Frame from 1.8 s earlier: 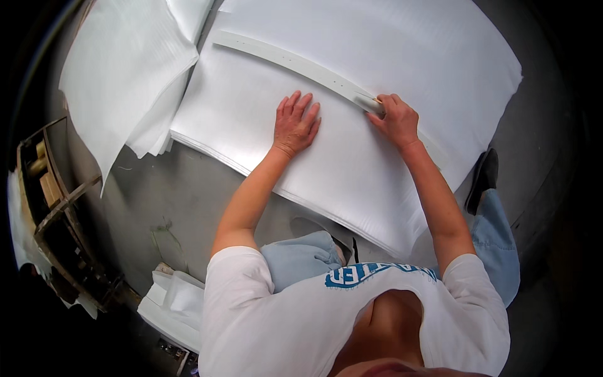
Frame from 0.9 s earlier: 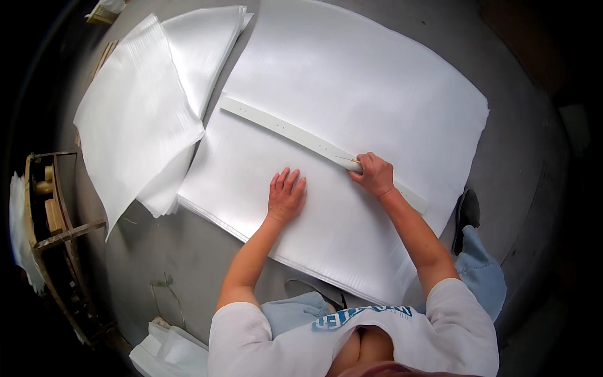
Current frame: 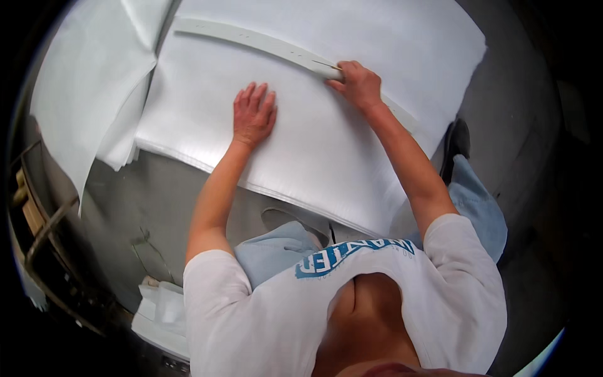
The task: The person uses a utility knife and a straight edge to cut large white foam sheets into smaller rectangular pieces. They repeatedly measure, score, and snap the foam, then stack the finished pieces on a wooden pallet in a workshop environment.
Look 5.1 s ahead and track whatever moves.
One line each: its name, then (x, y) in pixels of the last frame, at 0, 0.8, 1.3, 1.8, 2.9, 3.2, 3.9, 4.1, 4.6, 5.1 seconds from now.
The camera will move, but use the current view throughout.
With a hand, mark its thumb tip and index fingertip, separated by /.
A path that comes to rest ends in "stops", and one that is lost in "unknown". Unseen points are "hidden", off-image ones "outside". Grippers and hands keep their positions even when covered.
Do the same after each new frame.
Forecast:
long white straight edge: (303, 58) (321, 66) (333, 68) (353, 79) (293, 51) (281, 42) (262, 42) (263, 41) (270, 37) (270, 41)
utility knife: (334, 68) (336, 69) (316, 66) (433, 96) (359, 12) (220, 6) (189, 13) (185, 14) (193, 11) (199, 13)
left hand: (272, 107)/(273, 93) (270, 108)/(272, 93) (268, 107)/(272, 93) (396, 152)/(417, 144) (254, 56)/(240, 36) (270, 48)/(254, 31) (267, 50)/(245, 37) stops
right hand: (331, 81)/(339, 67) (336, 87)/(346, 74) (326, 78)/(331, 74) (440, 110)/(442, 103) (368, 13)/(367, 19) (227, 5)/(230, 3) (199, 14)/(200, 11) (198, 13)/(201, 11) (207, 10)/(206, 9) (215, 13)/(217, 14)

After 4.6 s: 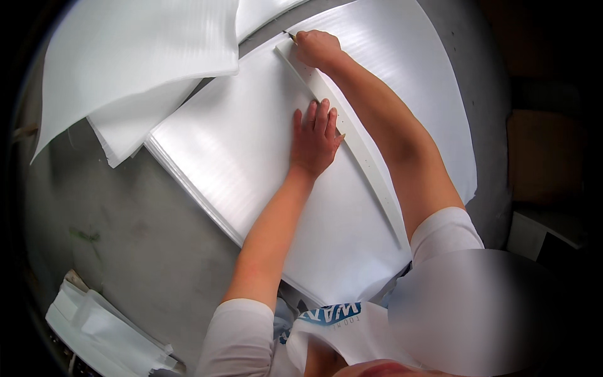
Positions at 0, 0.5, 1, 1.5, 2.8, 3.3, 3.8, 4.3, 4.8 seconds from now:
long white straight edge: (347, 125) (344, 129) (343, 128) (349, 140) (366, 165) (371, 175) (359, 185) (369, 210) (366, 232)
utility knife: (293, 37) (297, 46) (323, 79) (341, 105) (359, 132) (363, 145) (360, 162) (367, 186) (370, 221)
left hand: (340, 135)/(333, 110) (337, 134)/(330, 109) (336, 132)/(329, 107) (331, 127)/(326, 104) (365, 171)/(357, 152) (360, 168)/(358, 151) (345, 158)/(342, 139) (354, 175)/(356, 158) (345, 194)/(345, 181)
right hand: (308, 49)/(303, 46) (313, 60)/(309, 59) (336, 91)/(332, 86) (354, 119)/(349, 113) (368, 145)/(364, 141) (368, 164)/(367, 156) (371, 176)/(366, 169) (375, 196)/(371, 191) (380, 232)/(377, 228)

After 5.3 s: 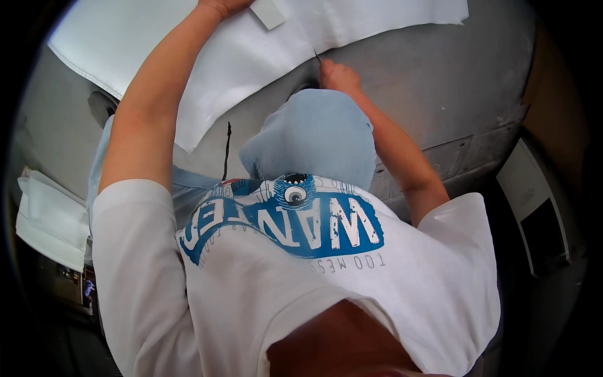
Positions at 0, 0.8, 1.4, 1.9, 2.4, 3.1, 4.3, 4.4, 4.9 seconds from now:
long white straight edge: (267, 12) hidden hidden hidden hidden hidden hidden hidden outside
utility knife: (318, 58) outside hidden hidden hidden hidden (322, 23) (323, 31) (332, 55)
right hand: (328, 75)/(329, 72) outside unknown

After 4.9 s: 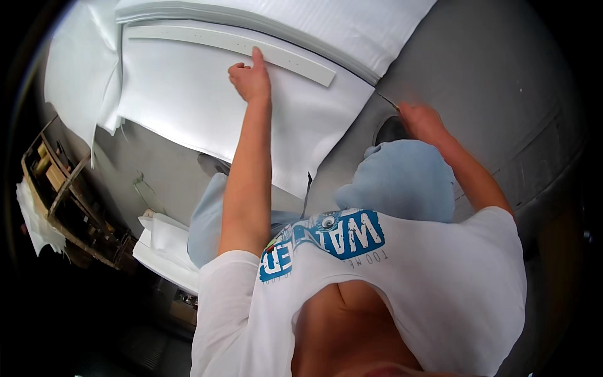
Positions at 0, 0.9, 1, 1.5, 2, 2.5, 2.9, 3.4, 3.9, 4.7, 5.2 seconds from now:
long white straight edge: (236, 43) (198, 36) (210, 25) (187, 32) outside outside outside outside stops
utility knife: (391, 103) (288, 76) (293, 66) (288, 68) outside outside outside outside (176, 42) (155, 11) (184, 13)
large stack of white foam sheets: (311, 19) (311, 19) (311, 19) (311, 19) outside outside outside outside stops
narrow stack of white foam sheets: (231, 99) (223, 101) (225, 83) (229, 92) (212, 92) (212, 92) (212, 92) (212, 92) (197, 83) (186, 83) (185, 83)
left hand: (259, 49)/(240, 65) (230, 130)/(227, 153) (234, 131)/(236, 150) (233, 137)/(227, 155) (269, 11)/(255, 36) outside outside/(245, 6) (154, 39)/(141, 42) (153, 20)/(141, 23) (149, 28)/(145, 24) (141, 31)/(137, 31)
right hand: (402, 110)/(405, 110) (303, 67)/(304, 63) (303, 65)/(303, 62) (298, 70)/(294, 68) outside (368, 6)/(367, 3) (364, 3)/(363, 1) outside/(295, 4) (178, 43)/(186, 45) (163, 10)/(167, 10) (196, 11)/(200, 12)

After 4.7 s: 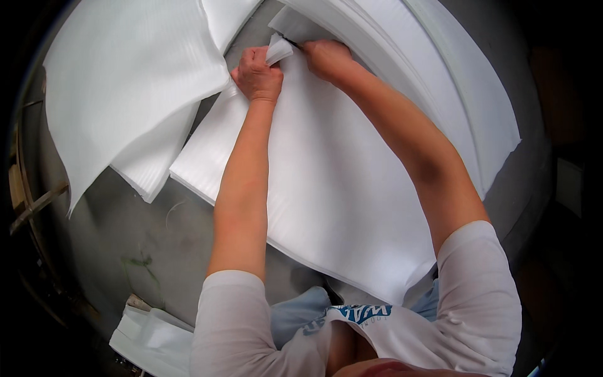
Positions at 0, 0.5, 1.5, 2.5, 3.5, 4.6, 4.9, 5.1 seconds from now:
long white straight edge: (449, 71) (449, 71) (449, 71) (449, 71) (462, 87) (419, 77) (424, 70) (446, 61)
utility knife: (295, 44) (350, 83) (397, 128) (466, 228) (472, 147) (465, 160) (473, 151) (489, 140)
large stack of white foam sheets: (438, 66) (438, 66) (438, 66) (438, 66) (445, 93) (422, 80) (420, 73) (440, 82)
narrow stack of white foam sheets: (320, 174) (324, 175) (338, 201) (352, 214) (332, 202) stops
left hand: (271, 61)/(271, 51) (265, 56)/(255, 50) (222, 79)/(226, 62) (125, 203)/(119, 176) (416, 100)/(373, 124) (424, 94)/(387, 96) (418, 104)/(404, 97) (435, 92)/(421, 78)
right hand: (315, 54)/(310, 56) (371, 96)/(366, 97) (413, 144)/(407, 143) (470, 232)/(470, 231) (476, 153)/(477, 149) (469, 174)/(463, 171) (475, 164)/(472, 164) (486, 156)/(481, 151)

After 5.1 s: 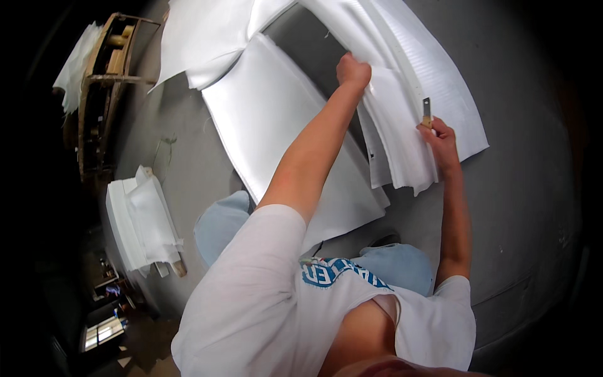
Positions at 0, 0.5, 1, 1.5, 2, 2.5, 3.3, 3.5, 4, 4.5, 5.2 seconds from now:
long white straight edge: (398, 52) (411, 73) (307, 116) (330, 89) (292, 133) (295, 135) (295, 135) (295, 135) (295, 135) (295, 135) hidden
utility knife: (427, 115) (430, 104) (352, 176) (373, 168) (332, 198) (330, 184) (278, 127) (265, 110) (280, 13) (333, 26) (197, 77)
large stack of white foam sheets: (410, 80) (307, 137) (301, 170) (295, 149) (305, 162) (295, 137) stops
wide white foam sheet bundle: (203, 38) (203, 38) (203, 38) (203, 38) (203, 38) (203, 38) (176, 29) (171, 40) (150, 68) (166, 81) (132, 107)
left hand: (362, 64)/(356, 57) (258, 172)/(257, 167) (265, 191)/(258, 188) (254, 167)/(253, 168) (261, 175)/(246, 173) (238, 120)/(237, 121) (232, 46)/(240, 57) (231, 49)/(231, 51) (180, 164)/(182, 157) (183, 177)/(187, 175) (179, 149)/(170, 143)
right hand: (421, 129)/(419, 127) (420, 119)/(418, 115) (354, 183)/(352, 178) (372, 174)/(371, 169) (335, 208)/(333, 204) (335, 186)/(336, 186) (277, 133)/(281, 141) (263, 115)/(265, 122) (274, 14)/(277, 16) (321, 26)/(326, 28) (202, 75)/(198, 74)

